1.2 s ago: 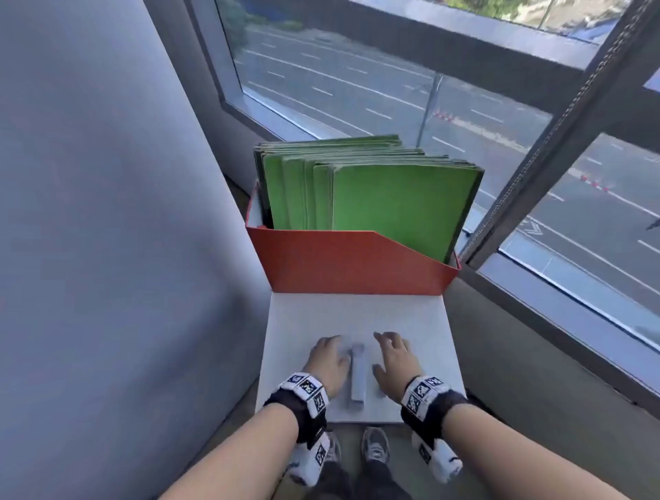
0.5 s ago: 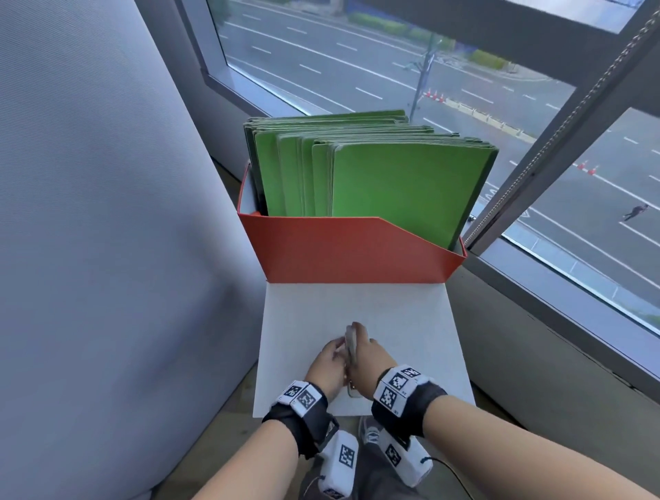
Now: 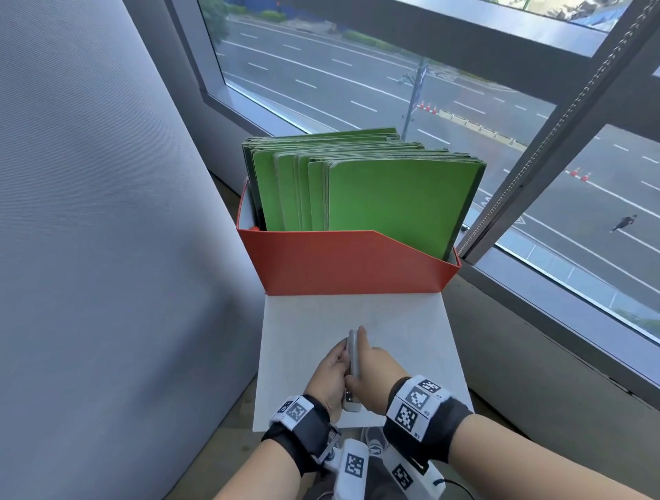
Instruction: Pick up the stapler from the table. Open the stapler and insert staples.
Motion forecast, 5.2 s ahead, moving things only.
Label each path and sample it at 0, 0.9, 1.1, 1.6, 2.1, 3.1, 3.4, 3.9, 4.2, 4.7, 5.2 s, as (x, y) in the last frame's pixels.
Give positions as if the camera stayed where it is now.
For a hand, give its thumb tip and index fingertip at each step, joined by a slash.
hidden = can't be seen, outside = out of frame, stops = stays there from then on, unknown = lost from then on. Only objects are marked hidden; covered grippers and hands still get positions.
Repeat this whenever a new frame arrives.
light grey stapler: (354, 368) (353, 356) (354, 361) (345, 354) (347, 349) (350, 339) (351, 338) (353, 339) (355, 339) (354, 348) (358, 357)
strip of silver staples: hidden (383, 385) (383, 385) (383, 385) (385, 372) (355, 341) (355, 344) hidden hidden hidden hidden
left hand: (347, 349)/(359, 336) (342, 364)/(359, 354) (345, 369)/(361, 358) (340, 362)/(349, 343) (348, 346)/(352, 339) (349, 332)/(355, 329) (352, 333)/(356, 328) (351, 333)/(356, 328) (353, 335)/(359, 330) (351, 342)/(359, 338) (345, 309)/(370, 333)
right hand: (353, 371)/(362, 323) (352, 303)/(363, 306) (351, 302)/(365, 310) (385, 391)/(381, 360) (391, 372)/(387, 366) (361, 337)/(359, 333) (359, 342)/(357, 340) (358, 368)/(353, 366) (369, 300)/(366, 293) (359, 284)/(355, 289) (367, 332)/(362, 323)

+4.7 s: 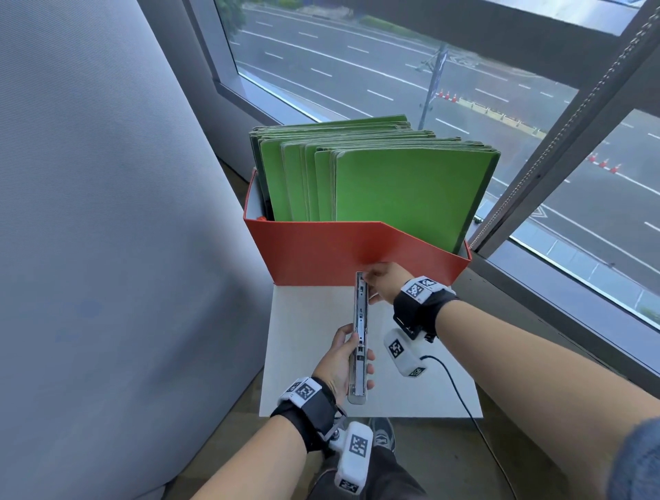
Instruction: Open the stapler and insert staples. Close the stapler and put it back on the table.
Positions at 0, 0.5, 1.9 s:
left hand: (357, 333)/(364, 329) (351, 301)/(376, 325) (360, 326)/(350, 302)
right hand: (365, 275)/(362, 280) (371, 324)/(367, 314) (358, 348)/(360, 320)

